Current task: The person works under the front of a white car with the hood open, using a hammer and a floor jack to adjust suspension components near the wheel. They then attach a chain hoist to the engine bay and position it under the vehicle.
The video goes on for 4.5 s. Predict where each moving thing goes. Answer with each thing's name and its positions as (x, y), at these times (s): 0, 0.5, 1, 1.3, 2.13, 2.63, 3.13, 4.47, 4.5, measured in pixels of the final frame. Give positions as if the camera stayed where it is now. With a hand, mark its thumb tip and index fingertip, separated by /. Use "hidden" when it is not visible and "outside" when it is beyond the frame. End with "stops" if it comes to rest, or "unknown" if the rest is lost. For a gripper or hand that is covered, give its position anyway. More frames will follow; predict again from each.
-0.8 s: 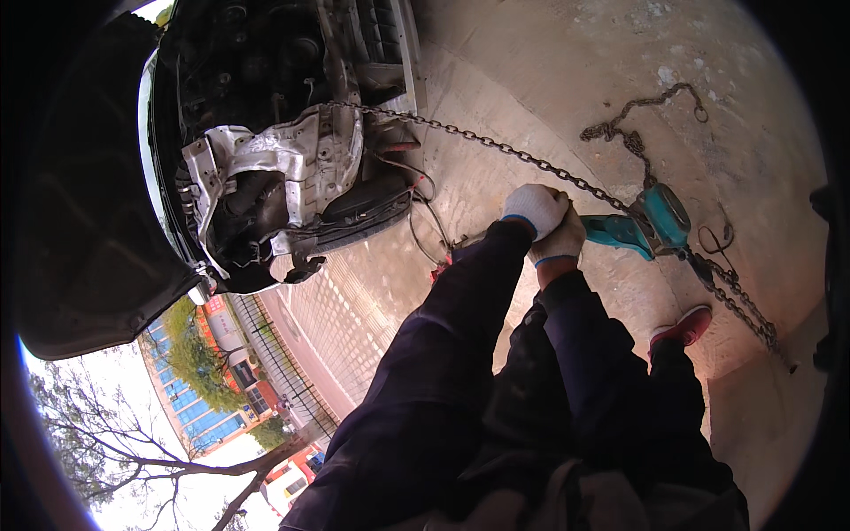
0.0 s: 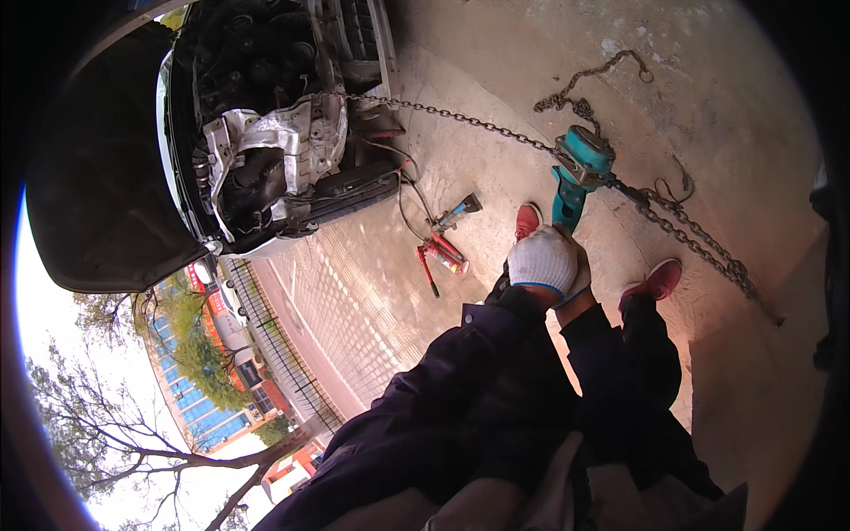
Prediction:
teal lever chain hoist: (580, 162) (545, 147) (565, 153) (581, 160) (565, 146) (578, 156) (590, 156) (454, 148) (440, 145)
left hand: (562, 242)/(550, 247) (501, 159)/(498, 170) (510, 161)/(504, 169) (511, 176)/(494, 195) (509, 147)/(503, 157) (502, 162)/(489, 175) (560, 236)/(539, 245) (206, 183)/(219, 185) (211, 179)/(226, 184)
right hand: (569, 231)/(558, 236) (505, 160)/(490, 159) (514, 159)/(494, 152) (509, 174)/(492, 178) (506, 149)/(489, 144) (498, 166)/(483, 161) (558, 227)/(547, 232) (489, 144)/(493, 155) (473, 137)/(477, 146)

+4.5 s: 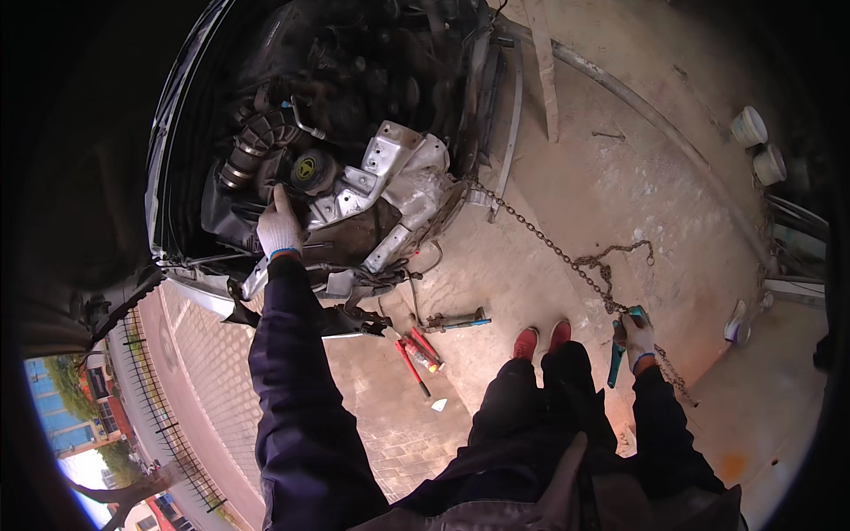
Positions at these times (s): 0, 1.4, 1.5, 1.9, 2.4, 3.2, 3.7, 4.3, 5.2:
left hand: (277, 189)/(284, 208) (281, 221)/(302, 242) (282, 223)/(302, 243) (282, 221)/(302, 240) (281, 220)/(301, 241) (298, 225)/(298, 239) (294, 226)/(295, 243) (291, 241)/(288, 261) (314, 242)/(289, 244)
right hand: (625, 315)/(621, 319) (436, 156)/(426, 166) (436, 157)/(426, 166) (436, 160)/(423, 164) (399, 165)/(388, 171) (363, 195)/(357, 198) (372, 191)/(369, 191) (447, 147)/(445, 153) (454, 145)/(454, 142)

